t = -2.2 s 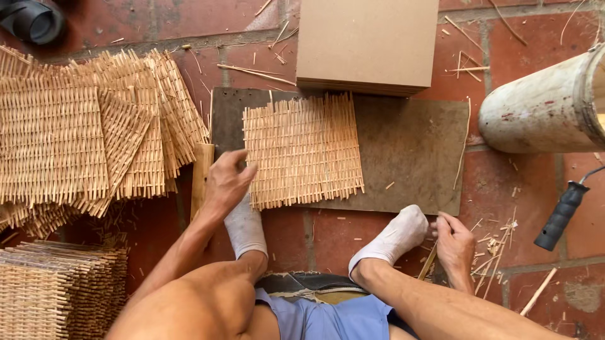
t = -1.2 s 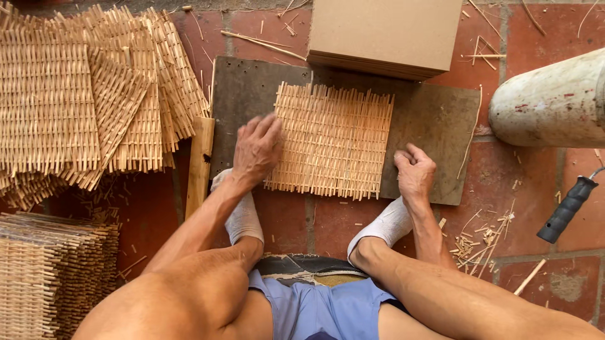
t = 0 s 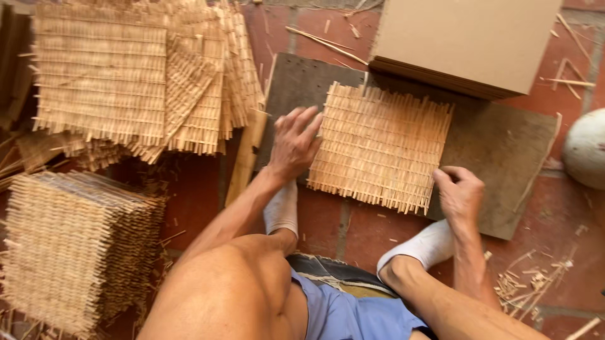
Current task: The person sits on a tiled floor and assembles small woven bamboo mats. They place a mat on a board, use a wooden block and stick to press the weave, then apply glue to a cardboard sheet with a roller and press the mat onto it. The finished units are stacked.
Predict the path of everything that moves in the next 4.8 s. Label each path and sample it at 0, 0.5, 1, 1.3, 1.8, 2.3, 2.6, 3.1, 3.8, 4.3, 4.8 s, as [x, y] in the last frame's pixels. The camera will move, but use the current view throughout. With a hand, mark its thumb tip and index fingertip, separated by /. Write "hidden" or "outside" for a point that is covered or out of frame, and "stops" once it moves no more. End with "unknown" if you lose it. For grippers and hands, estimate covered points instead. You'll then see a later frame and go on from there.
notched wooden block: [246, 159] [246, 159] [240, 159] [247, 175] [379, 156] [376, 163] [371, 157] [370, 157] stops
flat bamboo stick: [511, 286] [511, 286] [469, 288] [475, 280] [486, 271] [557, 146] [541, 142] [513, 68] [487, 69] [459, 57] [404, 50]
left hand: [319, 136]/[318, 114] [241, 193]/[223, 172] [246, 177]/[227, 156] [251, 187]/[237, 165] [385, 171]/[391, 147] [389, 181]/[394, 146] [383, 174]/[391, 146] [380, 170]/[403, 160] [381, 171]/[402, 159] stops
right hand: [439, 171]/[445, 168] [493, 221]/[497, 208] [451, 280]/[462, 282] [455, 282]/[463, 280] [463, 281]/[463, 278] [529, 194]/[527, 187] [520, 183]/[514, 179] [469, 115]/[464, 111] [451, 113]/[446, 110] [435, 104]/[427, 101] [409, 100]/[403, 99]

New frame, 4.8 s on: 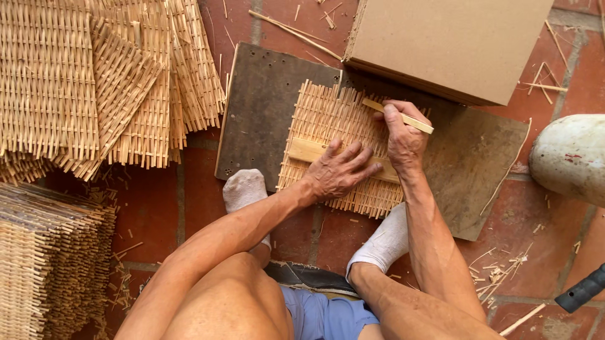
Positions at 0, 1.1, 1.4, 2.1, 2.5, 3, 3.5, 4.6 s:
flat bamboo stick: [398, 116] [368, 103] [359, 102] [358, 111] [369, 105] [363, 104] [350, 101] [418, 130]
right hand: [388, 109]/[382, 106] [357, 97]/[353, 93] [348, 97]/[344, 91] [348, 106]/[341, 105] [358, 98]/[352, 96] [353, 95]/[347, 92] [339, 95]/[333, 94] [410, 119]/[402, 121]

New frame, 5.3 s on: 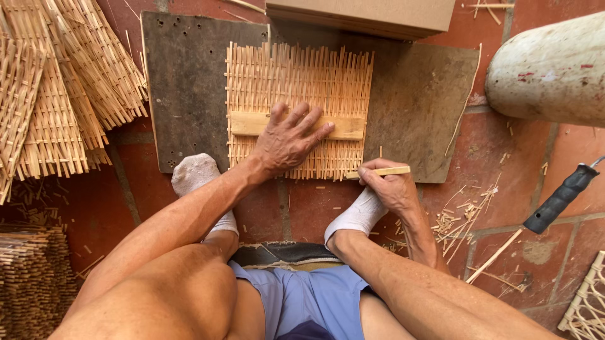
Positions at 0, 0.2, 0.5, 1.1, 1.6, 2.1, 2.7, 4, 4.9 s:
flat bamboo stick: [378, 172] [380, 171] [378, 173] [348, 164] [334, 164] [324, 163] [310, 158] [273, 159] [330, 169]
left hand: [314, 137]/[332, 124] [312, 137]/[331, 125] [311, 135]/[330, 123] [313, 134]/[333, 124] [311, 130]/[327, 124] [313, 127]/[326, 120] [317, 130]/[325, 119] [317, 117]/[327, 102] [315, 134]/[321, 116]
right hand: [363, 170]/[361, 172] [364, 166]/[361, 168] [359, 170]/[358, 172] [335, 159]/[332, 161] [318, 161]/[318, 165] [305, 162]/[307, 166] [296, 157]/[295, 158] [262, 158]/[261, 160] [316, 165]/[314, 168]

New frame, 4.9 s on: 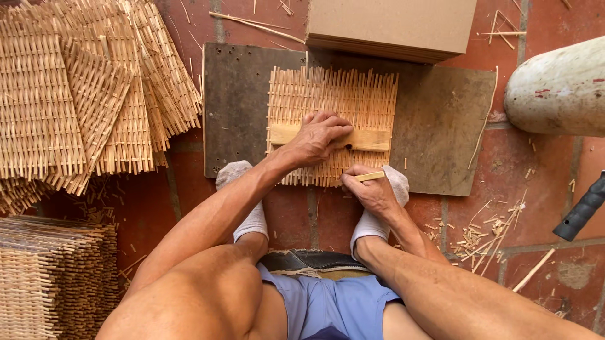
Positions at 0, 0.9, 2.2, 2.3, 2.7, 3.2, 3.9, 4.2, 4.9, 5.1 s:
notched wooden block: [329, 137] [278, 128] [209, 130] stops
flat bamboo stick: [360, 178] [432, 219] stops
glue roller with black handle: [600, 186] [600, 186] outside outside outside outside outside outside outside outside
left hand: [346, 145]/[352, 130] [281, 131]/[284, 123] [242, 149]/[233, 129] [242, 148]/[232, 129] [244, 148]/[235, 128] [251, 150]/[243, 131] [255, 144]/[246, 126] [255, 145]/[247, 126] [253, 150]/[247, 131] [254, 150]/[246, 131]
right hand: [347, 175]/[344, 178] [556, 238]/[580, 238] outside outside outside outside outside outside outside outside

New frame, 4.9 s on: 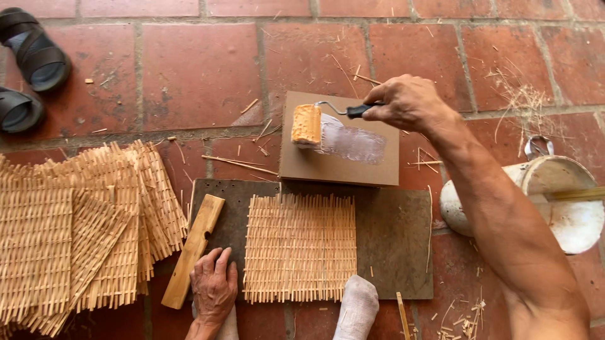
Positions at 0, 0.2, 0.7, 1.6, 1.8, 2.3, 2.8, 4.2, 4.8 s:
glue roller with black handle: [342, 113] [396, 127] [396, 128] [383, 173] [339, 137] [410, 169] [360, 124] [372, 82] [464, 111]
right hand: [370, 116]/[372, 107] [423, 133]/[426, 127] [417, 144]/[421, 139] [389, 196]/[390, 204] [346, 162]/[353, 174] [432, 186]/[430, 178] [380, 137]/[381, 127] [386, 89]/[401, 81] [466, 115]/[483, 109]

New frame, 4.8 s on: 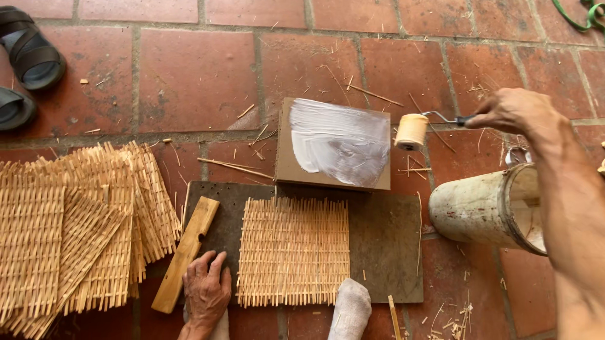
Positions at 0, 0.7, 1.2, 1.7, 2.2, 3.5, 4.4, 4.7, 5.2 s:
glue roller with black handle: [450, 121] [424, 131] [332, 146] [405, 156] [433, 174] [310, 114] [388, 154] [326, 131] [354, 121]
right hand: [451, 125]/[467, 120] [441, 140]/[455, 132] [357, 153]/[364, 143] [424, 165]/[430, 155] [444, 182]/[456, 173] [308, 133]/[309, 137] [406, 160]/[404, 155] [346, 134]/[348, 132] [367, 124]/[370, 121]

